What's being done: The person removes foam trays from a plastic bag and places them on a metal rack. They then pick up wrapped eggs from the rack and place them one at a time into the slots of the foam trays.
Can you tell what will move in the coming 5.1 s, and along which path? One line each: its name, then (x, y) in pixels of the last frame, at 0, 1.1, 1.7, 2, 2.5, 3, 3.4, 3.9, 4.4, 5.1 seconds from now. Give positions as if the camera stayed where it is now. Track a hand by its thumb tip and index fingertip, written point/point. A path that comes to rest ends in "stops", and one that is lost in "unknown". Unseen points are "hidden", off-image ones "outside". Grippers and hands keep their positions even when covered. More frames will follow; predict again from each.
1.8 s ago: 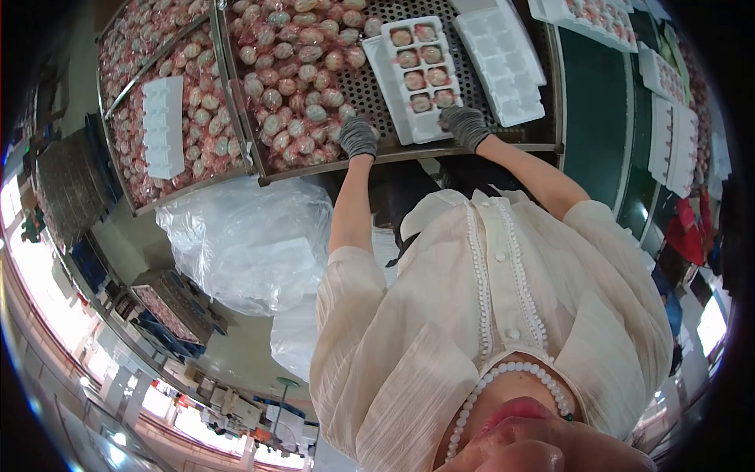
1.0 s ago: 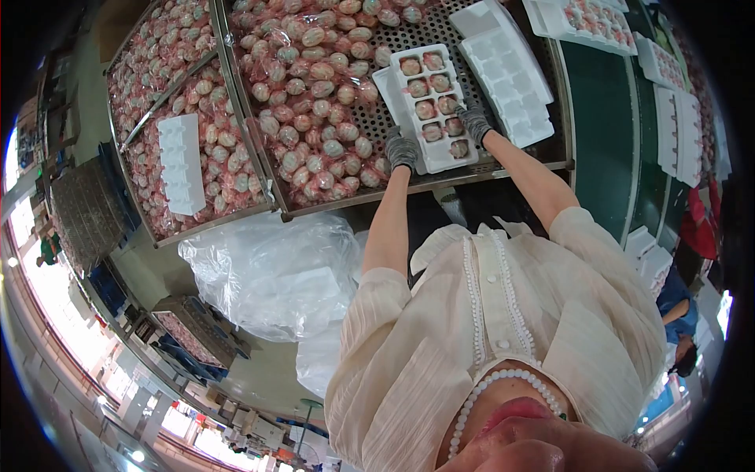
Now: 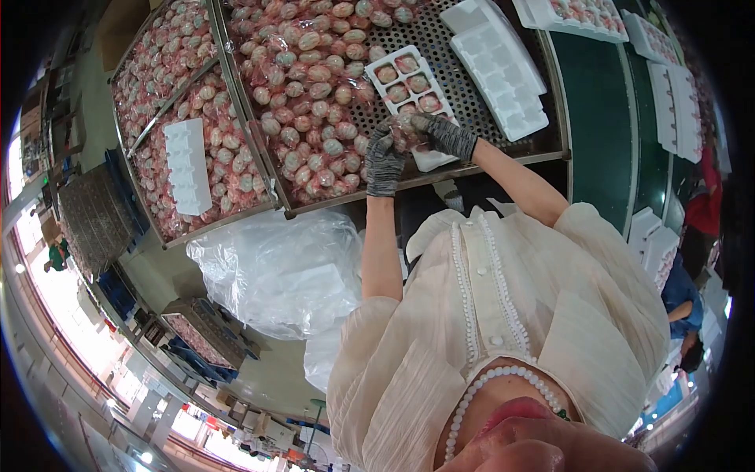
white foam egg tray: (413, 106) (413, 106) (413, 106) (413, 106) (413, 108) (418, 94) (581, 93) (601, 62) (593, 54) (593, 54)
white foam egg tray: hidden hidden hidden hidden outside outside outside outside outside (384, 87)
white foam tray lid: (493, 24) (493, 24) (493, 24) (493, 24) (493, 24) (493, 24) (493, 24) (493, 24) (493, 24) (493, 2)
plastic-wrapped egg: (403, 130) (426, 152) (428, 154) (429, 153) (429, 153) (418, 146) (532, 124) (582, 78) hidden hidden
left hand: (388, 138)/(387, 124) (426, 165)/(419, 156) (427, 163)/(423, 148) (434, 168)/(424, 158) (400, 142)/(393, 135) (403, 106)/(396, 98) (578, 95)/(564, 66) (580, 26)/outside (513, 29)/(526, 21) (416, 157)/(414, 154)
right hand: (415, 121)/(404, 124) (434, 160)/(433, 141) (432, 160)/(433, 155) (429, 161)/(431, 159) (442, 135)/(449, 124) (437, 110)/(443, 104) (571, 132)/(567, 123) (607, 79)/(599, 75) (599, 81)/(602, 73) (533, 48)/(532, 33)

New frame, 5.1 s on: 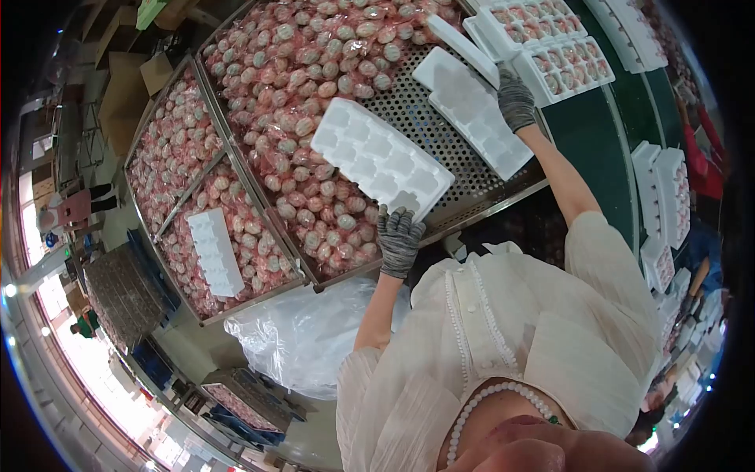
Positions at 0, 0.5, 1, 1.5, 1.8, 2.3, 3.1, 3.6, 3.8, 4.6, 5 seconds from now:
white foam egg tray: (382, 159) (420, 156) (427, 166) (447, 157) (442, 160) (427, 169) stops
white foam tray lid: (462, 50) (457, 74) stops
plastic-wrapped egg: hidden (365, 121) (365, 121) (365, 121) (367, 116) (415, 106) (409, 134) (412, 136) stops
plastic-wrapped egg: hidden hidden hidden hidden hidden hidden hidden hidden hidden (406, 142) (386, 149)
left hand: (420, 229)/(417, 227) (431, 231)/(430, 228) (400, 189)/(394, 190) (421, 177)/(394, 177) (426, 165)/(393, 155) (416, 173)/(387, 168) (411, 146)/(399, 131) (407, 148)/(402, 133) (396, 148)/(387, 134) (390, 146)/(387, 145) (386, 159)/(383, 153)
right hand: (506, 93)/(503, 76) (448, 173)/(441, 172) (435, 166)/(444, 149) (400, 134)/(399, 113) (367, 128)/(363, 115) (417, 106)/(415, 100) (411, 136)/(411, 131) (412, 137)/(416, 132) (362, 119)/(364, 113) (404, 147)/(402, 133) (392, 151)/(386, 146)

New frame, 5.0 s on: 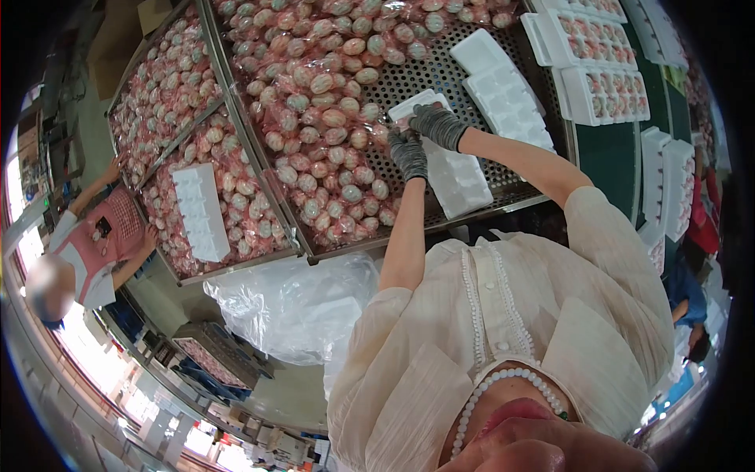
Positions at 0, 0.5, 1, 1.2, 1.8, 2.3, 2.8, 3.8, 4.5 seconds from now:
plastic-wrapped egg: (410, 123) (411, 125) (414, 123) (409, 120) (426, 119) stops
plastic-wrapped egg: hidden hidden (334, 110) (378, 115) (422, 145) (425, 147) (428, 142) hidden hidden
plastic-wrapped egg: hidden hidden hidden hidden hidden (377, 139) (379, 137) (449, 144) (456, 137)
left hand: (410, 133)/(407, 126) (398, 135)/(394, 124) (346, 118)/(343, 111) (366, 128)/(365, 121) (423, 155)/(417, 139) (415, 156)/(414, 148) (379, 141)/(373, 139) (431, 145)/(429, 140) (446, 143)/(443, 134)
right hand: (419, 127)/(414, 120) (422, 126)/(417, 123) (421, 126)/(415, 122) (407, 126)/(399, 113) (430, 141)/(430, 133) (429, 145)/(431, 141) (434, 150)/(433, 146) (453, 153)/(448, 140) (458, 143)/(461, 131)

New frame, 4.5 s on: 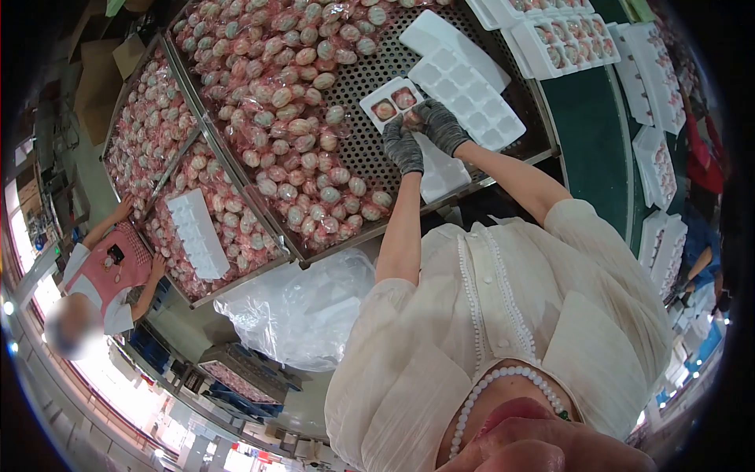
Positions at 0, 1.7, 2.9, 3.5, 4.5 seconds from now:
plastic-wrapped egg: hidden (443, 142) (429, 136) hidden hidden
plastic-wrapped egg: hidden hidden (321, 138) (380, 151) (404, 145)
left hand: (405, 127)/(400, 119) (433, 153)/(431, 141) (336, 144)/(327, 131) (374, 160)/(374, 152) (397, 156)/(392, 149)
right hand: (415, 124)/(416, 113) (445, 147)/(446, 135) (435, 140)/(432, 138) (391, 169)/(387, 139) (409, 155)/(409, 135)

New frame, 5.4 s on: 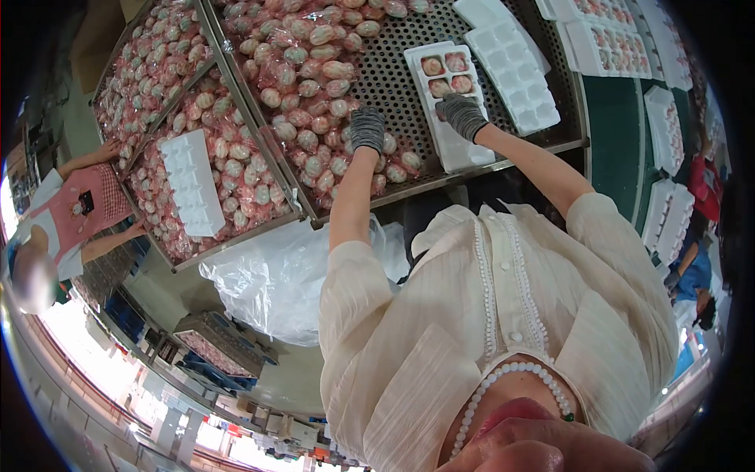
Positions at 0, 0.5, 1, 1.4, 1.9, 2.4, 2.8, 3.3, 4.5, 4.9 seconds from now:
plastic-wrapped egg: hidden (390, 126) (398, 124) (513, 134) (523, 135) (514, 127) (504, 131) (495, 136) hidden hidden
plastic-wrapped egg: hidden (405, 127) (405, 127) (405, 127) (405, 127) (405, 127) (399, 118) (391, 118) (457, 133) (461, 133)
left hand: (376, 120)/(375, 118) (372, 142)/(376, 122) (380, 132)/(374, 117) (455, 139)/(455, 124) (463, 141)/(459, 132) (469, 138)/(466, 130) (416, 131)/(401, 113) (395, 122)/(378, 116) (460, 140)/(448, 126) (460, 146)/(454, 130)
right hand: (447, 114)/(447, 114) (442, 121)/(441, 114) (441, 127)/(438, 113) (472, 144)/(471, 119) (475, 148)/(480, 128) (477, 135)/(481, 124) (478, 133)/(484, 121) (477, 131)/(479, 122) (467, 134)/(470, 130) (462, 137)/(466, 121)

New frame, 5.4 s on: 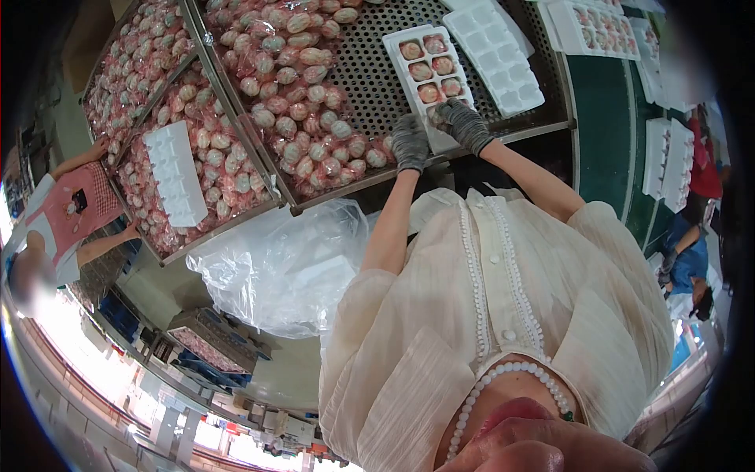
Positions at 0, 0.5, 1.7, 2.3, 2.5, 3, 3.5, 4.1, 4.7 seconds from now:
white foam egg tray: (433, 88) (433, 88) (433, 88) (433, 88) (433, 88) (433, 88) (433, 88) (433, 88) (421, 47)
plastic-wrapped egg: (434, 45) (434, 45) (434, 45) (434, 45) (434, 45) (434, 45) (434, 45) (434, 45) (421, 14)
plastic-wrapped egg: (410, 50) (410, 50) (410, 50) (410, 50) (410, 50) (410, 50) (410, 50) (410, 50) (397, 18)
plastic-wrapped egg: (420, 71) (420, 71) (420, 71) (420, 71) (420, 71) (420, 71) (420, 71) (420, 71) (404, 39)
plastic-wrapped egg: (442, 66) (442, 66) (442, 66) (442, 66) (442, 66) (442, 66) (442, 66) (442, 66) (427, 35)
plastic-wrapped egg: (451, 87) (451, 87) (451, 87) (451, 87) (451, 87) (451, 87) (451, 87) (451, 87) (435, 55)
plastic-wrapped egg: (428, 92) (428, 92) (428, 92) (428, 92) (428, 92) (428, 92) (428, 92) (428, 92) (411, 59)
plastic-wrapped egg: hidden (452, 82) (452, 82) (452, 82) (452, 82) (452, 82) (452, 82) (452, 82) (451, 44)
plastic-wrapped egg: (435, 114) (434, 113) (417, 85) stops
plastic-wrapped egg: (390, 145) (389, 137) (448, 102) (445, 102) (444, 103) (447, 101) hidden hidden (447, 93)
plastic-wrapped egg: hidden hidden hidden (329, 120) (332, 121) (409, 114) (426, 108) stops
left hand: (421, 130)/(412, 116) (391, 143)/(387, 130) (442, 114)/(439, 101) (350, 137)/(336, 116) (354, 129)/(337, 116) (382, 116)/(376, 108) (417, 116)/(417, 115) (421, 114)/(419, 103) (405, 78)/(385, 76)
right hand: (438, 124)/(441, 110) (433, 119)/(434, 117) (454, 106)/(453, 100) (442, 106)/(446, 104) (439, 102)/(442, 97) (418, 128)/(417, 105) (434, 112)/(432, 100) (420, 108)/(420, 107) (442, 85)/(441, 75)

